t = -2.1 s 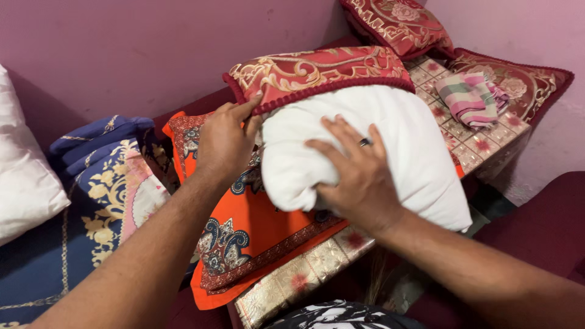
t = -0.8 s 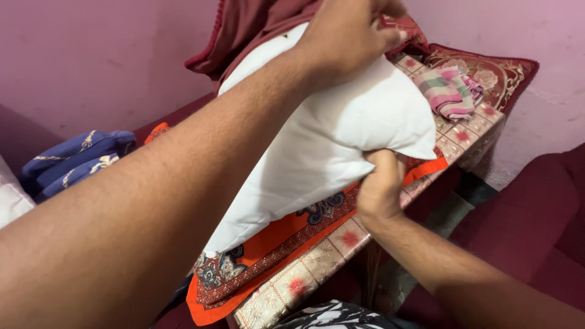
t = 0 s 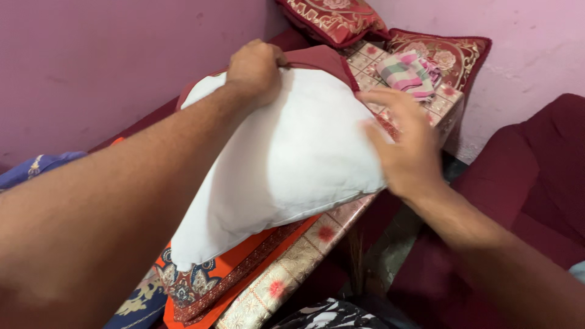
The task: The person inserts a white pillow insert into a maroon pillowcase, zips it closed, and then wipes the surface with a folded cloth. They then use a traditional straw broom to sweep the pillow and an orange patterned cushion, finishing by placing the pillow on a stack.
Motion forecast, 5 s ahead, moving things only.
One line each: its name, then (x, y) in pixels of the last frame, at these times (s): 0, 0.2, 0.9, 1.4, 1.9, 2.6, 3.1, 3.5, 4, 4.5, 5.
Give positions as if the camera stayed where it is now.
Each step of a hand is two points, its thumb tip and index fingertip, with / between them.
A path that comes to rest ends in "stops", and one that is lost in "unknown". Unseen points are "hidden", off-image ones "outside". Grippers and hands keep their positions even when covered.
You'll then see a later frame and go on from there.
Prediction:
white pillow insert: (283, 151) (279, 150) (268, 156) (278, 162) (277, 153) (281, 153) (282, 157) (287, 157) (277, 161) (273, 165) (286, 162)
maroon pillowcase with gold pattern: (297, 64) (298, 63) (284, 62) (272, 75) (273, 70) (261, 79) (264, 81) (264, 78) (252, 90) (265, 89) (273, 86)
left hand: (272, 70)/(283, 63) (268, 73)/(275, 66) (238, 77)/(238, 72) (253, 115)/(248, 103) (203, 96)/(181, 80) (199, 133)/(189, 123) (200, 136)/(176, 116) (273, 121)/(265, 92) (318, 97)/(322, 95) (367, 134)/(375, 131) (188, 122)/(168, 123)
right hand: (364, 127)/(365, 99) (277, 158)/(292, 97) (235, 159)/(255, 95) (253, 143)/(289, 119) (251, 145)/(281, 86) (257, 139)/(295, 92) (266, 143)/(296, 98) (304, 137)/(342, 106) (319, 152)/(338, 122) (327, 154)/(340, 121) (335, 139)/(347, 117)

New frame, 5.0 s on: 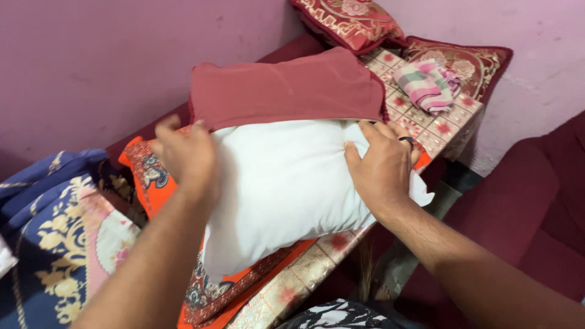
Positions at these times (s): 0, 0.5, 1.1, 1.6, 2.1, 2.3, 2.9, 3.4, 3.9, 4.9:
white pillow insert: (297, 169) (294, 156) (314, 145) (307, 125) (321, 136) (322, 135) (318, 151) (324, 151) (328, 159) (332, 162)
maroon pillowcase with gold pattern: (288, 91) (280, 83) (279, 76) (254, 61) (266, 77) (259, 83) (262, 102) (273, 97) (276, 104) (268, 110)
left hand: (200, 124)/(179, 124) (212, 119)/(234, 127) (217, 108)/(224, 123) (211, 93)/(235, 99) (232, 126)/(245, 145) (236, 141)/(247, 160) (231, 173)/(201, 153) (252, 150)/(248, 134) (254, 152)/(249, 147) (272, 175)/(257, 175)
right hand: (348, 148)/(361, 126) (280, 160)/(292, 131) (273, 191)/(266, 158) (322, 99)/(313, 97) (282, 144)/(272, 133) (277, 147)/(269, 121) (250, 218)/(244, 159) (271, 234)/(288, 140) (265, 230)/(275, 149) (267, 226)/(271, 181)

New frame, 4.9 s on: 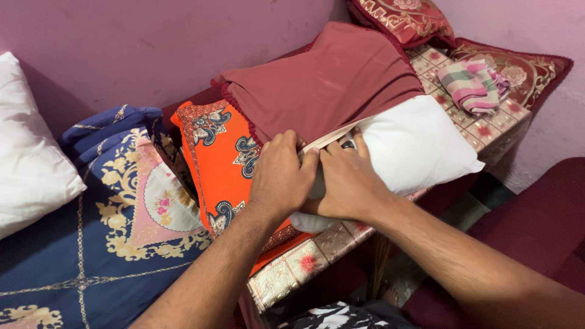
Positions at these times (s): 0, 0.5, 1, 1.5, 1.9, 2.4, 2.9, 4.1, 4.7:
white pillow insert: (375, 146) (358, 153) (360, 158) (360, 161) (348, 161) (341, 163) (353, 167) (334, 175) (368, 167)
maroon pillowcase with gold pattern: (320, 87) (310, 87) (308, 87) (320, 84) (321, 86) (319, 89) (306, 95) (301, 101) (296, 94)
left hand: (315, 151)/(299, 150) (325, 133)/(309, 115) (347, 121)/(347, 111) (346, 118)/(346, 110) (355, 122)/(353, 115) (375, 135)/(363, 128) (414, 104)/(401, 90) (417, 125)/(416, 106) (409, 90)/(408, 85)
right hand: (303, 199)/(310, 159) (341, 176)/(367, 118) (342, 190)/(364, 134) (348, 201)/(355, 134) (334, 192)/(344, 124) (343, 185)/(342, 146) (394, 157)/(428, 114) (388, 186)/(405, 138) (413, 139)/(413, 125)

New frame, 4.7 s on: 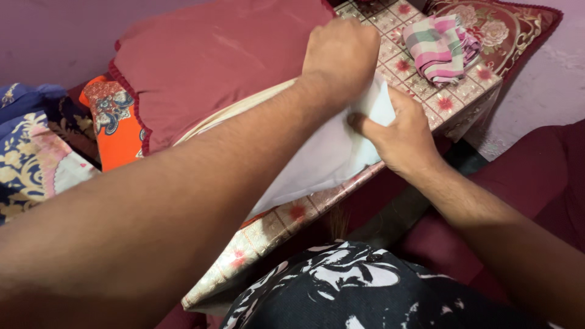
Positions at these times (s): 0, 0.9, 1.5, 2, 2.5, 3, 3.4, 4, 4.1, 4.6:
white pillow insert: (306, 151) (280, 141) (279, 147) (286, 134) (312, 105) (286, 93) (286, 89) (286, 96) (283, 103) (289, 61)
maroon pillowcase with gold pattern: (229, 64) (224, 65) (232, 56) (222, 50) (216, 39) (233, 27) (237, 21) (239, 27) (240, 27) outside
left hand: (358, 59)/(359, 52) (292, 116)/(291, 91) (227, 122)/(210, 124) (227, 102)/(208, 104) (258, 79)/(236, 80) (204, 130)/(192, 125) (211, 117)/(203, 111) (220, 98)/(211, 86) (225, 100)/(211, 89) (239, 128)/(236, 117)
right hand: (353, 119)/(358, 102) (346, 113)/(370, 91) (273, 203)/(278, 148) (256, 183)/(234, 117) (273, 126)/(276, 84) (276, 114)/(270, 51) (261, 123)/(268, 45) (277, 143)/(279, 63) (269, 167)/(282, 62) (257, 103)/outside

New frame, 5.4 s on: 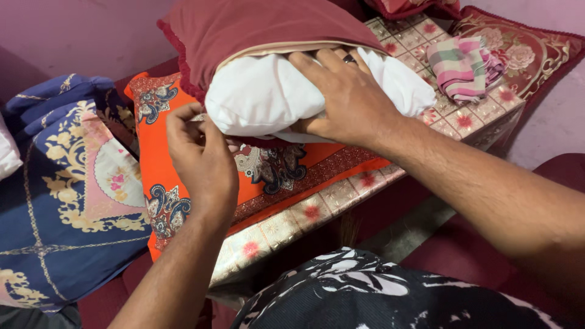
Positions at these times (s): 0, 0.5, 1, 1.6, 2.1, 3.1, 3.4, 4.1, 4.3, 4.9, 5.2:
white pillow insert: (306, 91) (338, 92) (373, 104) (359, 114) (380, 110) (271, 181) (239, 202) (362, 122) (357, 127) (347, 130) (347, 125)
maroon pillowcase with gold pattern: (270, 26) (266, 42) (288, 53) (268, 51) (264, 74) (277, 72) (282, 81) (289, 60) (287, 76) stops
left hand: (212, 116)/(203, 111) (256, 137)/(243, 131) (268, 80)/(239, 64) (311, 126)/(306, 93) (359, 75)/(372, 60) (411, 105)/(405, 83) (363, 141)/(374, 96) (274, 163)/(231, 98) (259, 165)/(188, 128) (255, 158)/(223, 158) (260, 153)/(245, 146)
right hand: (313, 124)/(296, 55) (298, 103)/(309, 85) (295, 138)/(296, 110) (338, 152)/(363, 91) (377, 135)/(397, 111) (371, 128)/(376, 112) (372, 144)/(385, 131) (297, 178)/(309, 136) (293, 177)/(302, 141) (284, 178)/(285, 148) (277, 171)/(283, 150)

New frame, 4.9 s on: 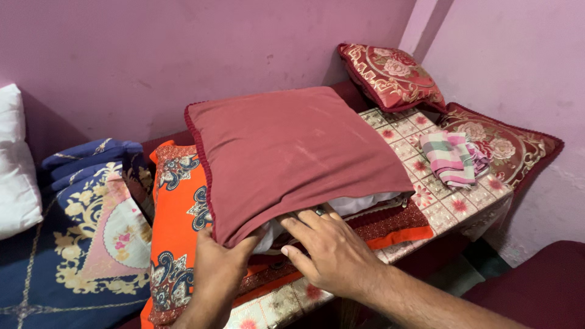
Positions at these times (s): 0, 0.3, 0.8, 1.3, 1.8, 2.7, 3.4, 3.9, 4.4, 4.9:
white pillow insert: (347, 206) (347, 200) (342, 195) (303, 223) (347, 195) hidden (315, 199) (285, 190) (261, 203) (242, 204)
maroon pillowcase with gold pattern: (297, 157) (295, 157) (294, 157) (296, 158) (284, 152) (265, 149) (283, 153) (266, 142) (251, 153) (258, 160)
left hand: (261, 228)/(230, 225) (266, 225)/(252, 216) (255, 238)/(249, 229) (252, 245)/(198, 213) (331, 189)/(344, 149) (379, 178)/(383, 169) (256, 239)/(197, 227) (168, 183)/(180, 173) (299, 236)/(282, 227) (331, 231)/(326, 209)
right hand: (288, 251)/(289, 221) (281, 243)/(287, 221) (267, 205)/(262, 186) (332, 228)/(351, 221) (345, 215)/(359, 186) (329, 203)/(334, 170) (366, 208)/(384, 201) (356, 192)/(350, 195) (338, 222)/(335, 229) (345, 224)/(340, 229)

